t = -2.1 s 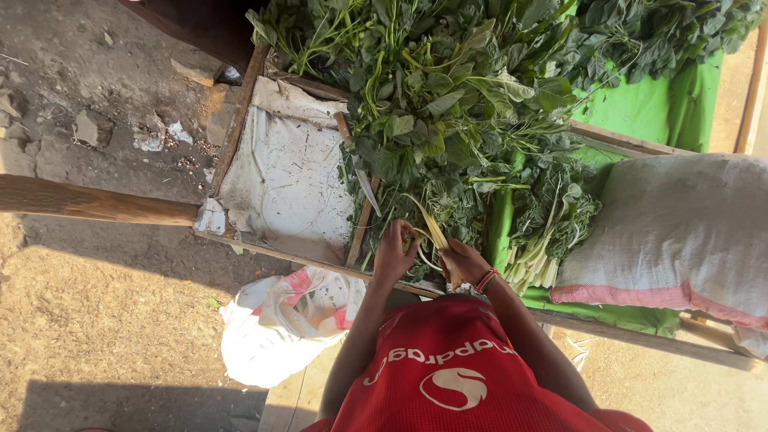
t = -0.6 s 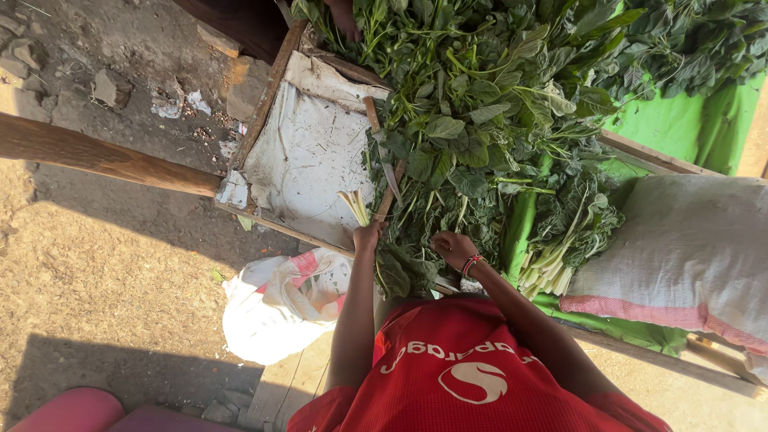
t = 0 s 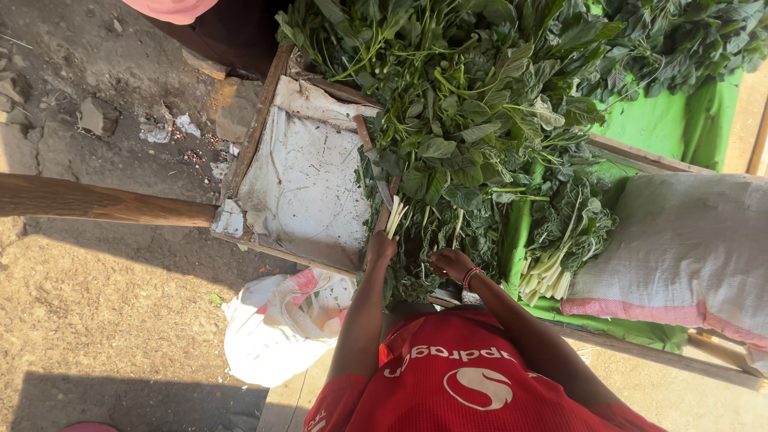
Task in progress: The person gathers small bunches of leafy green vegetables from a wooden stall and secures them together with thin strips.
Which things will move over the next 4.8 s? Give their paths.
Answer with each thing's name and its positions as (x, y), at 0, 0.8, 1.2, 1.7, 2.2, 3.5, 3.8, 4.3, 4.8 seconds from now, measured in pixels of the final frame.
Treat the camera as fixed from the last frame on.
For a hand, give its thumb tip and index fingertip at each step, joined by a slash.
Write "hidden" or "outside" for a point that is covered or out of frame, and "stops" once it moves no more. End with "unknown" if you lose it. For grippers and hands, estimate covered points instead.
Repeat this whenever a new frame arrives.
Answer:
bunch of greens with pale stalks: (388, 242) (417, 278) (400, 277) (379, 258) (368, 258) (331, 249) (326, 243) stops
thin tying strip: hidden hidden (456, 258) (415, 279) (417, 274) hidden hidden hidden hidden
left hand: (401, 234)/(388, 234) (439, 280)/(433, 289) (423, 272)/(427, 269) (396, 238)/(404, 236) (384, 237)/(390, 233) (343, 238)/(339, 238) (336, 231)/(335, 230) stops
right hand: (431, 255)/(425, 255) (443, 227)/(428, 238) (468, 233)/(457, 236) (436, 273)/(427, 281) (470, 245)/(452, 241) (423, 268)/(419, 261) (389, 259)/(387, 255) (409, 257)/(406, 257) (407, 257)/(404, 256)

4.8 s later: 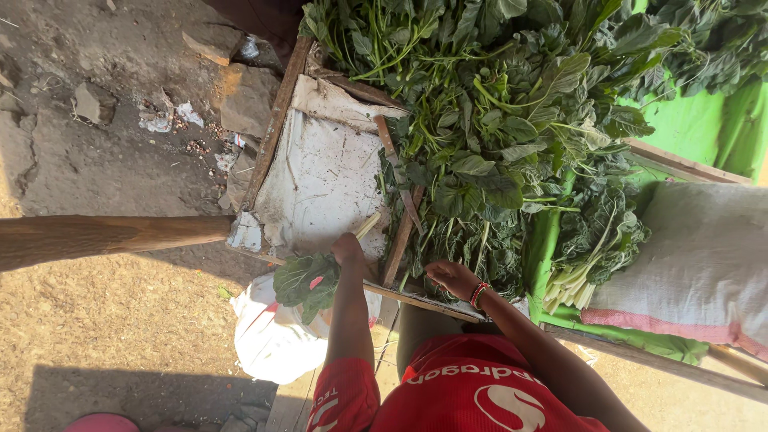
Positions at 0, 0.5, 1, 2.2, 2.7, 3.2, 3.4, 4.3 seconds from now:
bunch of greens with pale stalks: (336, 253) (340, 249) (342, 253) (429, 304) (415, 268) (422, 179) (430, 144) (411, 146)
thin tying strip: hidden hidden hidden (457, 278) (459, 236) (474, 156) (475, 128) (468, 136)
left hand: (350, 237)/(349, 239) (350, 228)/(347, 228) (364, 237)/(355, 239) (460, 299)/(455, 286) (440, 253)/(440, 259) (448, 167)/(442, 178) (453, 130)/(451, 138) (430, 130)/(435, 134)
right hand: (431, 274)/(426, 271) (434, 278)/(431, 275) (435, 274)/(430, 272) (487, 257)/(480, 253) (490, 233)/(482, 216) (496, 101)/(490, 84) (463, 24)/(468, 10) outside

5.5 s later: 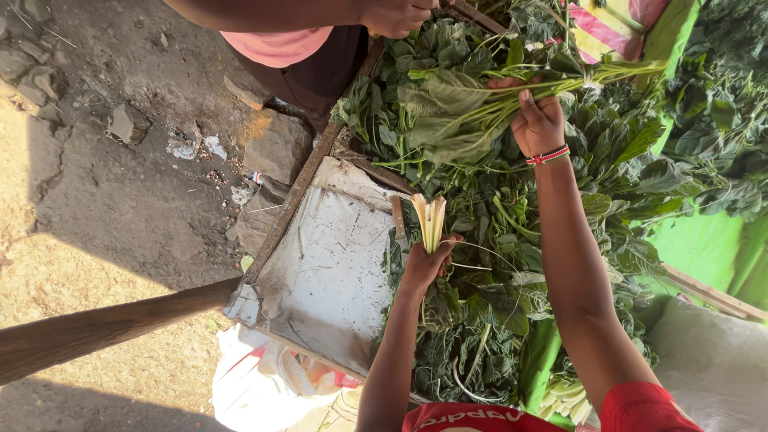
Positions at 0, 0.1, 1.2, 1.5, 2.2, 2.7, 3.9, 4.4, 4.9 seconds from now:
bunch of greens with pale stalks: (430, 251) (428, 251) (443, 306) (447, 344) (496, 374) (494, 382) (461, 388) (442, 366) (437, 367)
thin tying strip: (485, 248) (486, 245) (489, 295) (530, 332) (515, 321) (506, 314) (490, 397) (484, 376) (482, 376)
long-stemmed leafy green sprig: (504, 102) (513, 102) (540, 157) stops
left hand: (451, 240)/(459, 240) (450, 240)/(458, 239) (470, 306)/(465, 303) (468, 333)/(472, 339) (528, 395)/(515, 402) (525, 401)/(511, 405) (489, 390)/(502, 366) (469, 356)/(470, 354) (465, 356)/(465, 339)
right hand: (527, 91)/(529, 82) (533, 87)/(535, 77) (513, 301)/(504, 299) (548, 376)/(537, 360) (521, 344)/(508, 341) (514, 357)/(504, 335) (506, 409)/(486, 397) (504, 404)/(486, 396) (504, 401)/(487, 397)

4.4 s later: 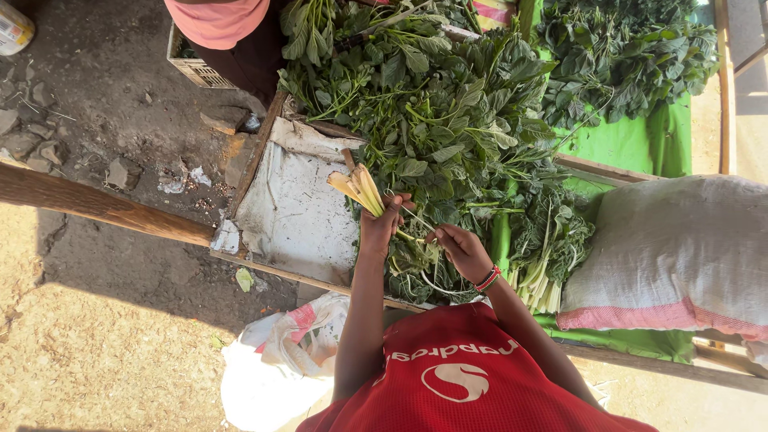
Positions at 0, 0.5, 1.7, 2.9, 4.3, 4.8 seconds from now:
bunch of greens with pale stalks: (380, 216) (376, 217) (431, 248) (426, 258) (419, 249) (417, 251)
thin tying strip: (416, 217) (414, 216) hidden (423, 262) (411, 243) (411, 250)
left hand: (398, 198)/(401, 203) (392, 195)/(394, 191) (441, 265)/(424, 233) (415, 247)/(424, 254) (413, 243)/(419, 251) (409, 239)/(410, 247)
right hand: (438, 235)/(427, 241) (437, 232)/(427, 239) (427, 248)/(434, 263) (424, 260)/(434, 272) (421, 248)/(415, 244) (415, 248)/(414, 249)

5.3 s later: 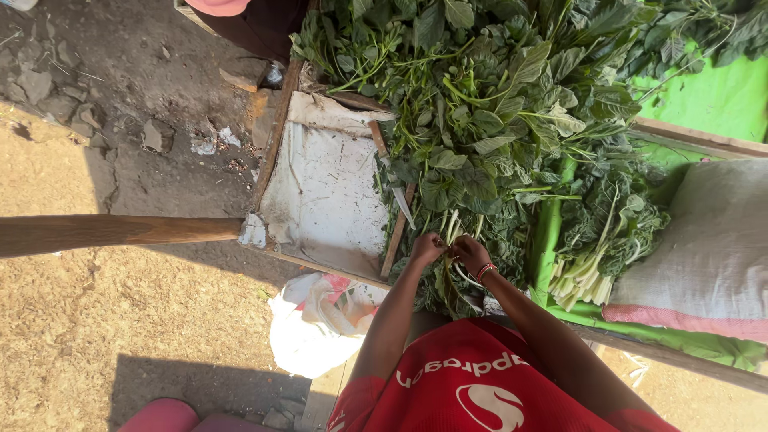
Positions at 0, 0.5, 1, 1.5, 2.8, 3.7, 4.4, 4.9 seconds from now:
left hand: (450, 245)/(444, 244) (444, 244)/(443, 243) (455, 248)/(443, 232) (455, 265)/(437, 244) (446, 253)/(440, 245) (448, 255)/(447, 252) (447, 247)/(449, 245) (453, 252)/(455, 248)

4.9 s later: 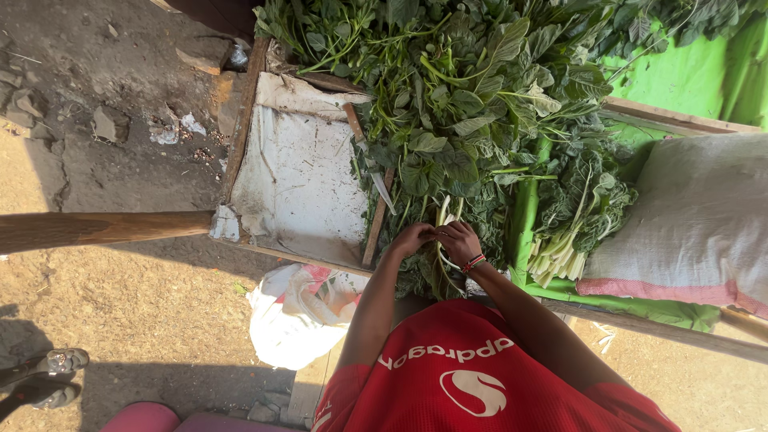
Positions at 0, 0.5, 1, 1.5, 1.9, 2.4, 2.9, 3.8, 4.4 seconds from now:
bunch of greens with pale stalks: (440, 234) (440, 234) (440, 234) (440, 234) (440, 234) (440, 234) (436, 233) (432, 251) (427, 262)
thin tying strip: (436, 233) (438, 230) (436, 232) (438, 230) (428, 232) (427, 233) (429, 227) (425, 237) (420, 249)
left hand: (437, 236)/(439, 232) (431, 225)/(433, 220) (434, 230)/(436, 228) (426, 227)/(431, 228) (413, 224)/(413, 224) (416, 217)/(415, 225) (428, 209)/(435, 213) (412, 214)/(419, 221) (414, 218)/(413, 232)
right hand: (443, 239)/(437, 236) (443, 234)/(445, 232) (439, 234)/(441, 234) (440, 235)/(443, 234) (447, 236)/(447, 236) (438, 238)/(438, 233) (432, 238)/(430, 234) (422, 266)/(418, 262) (420, 269)/(419, 266)

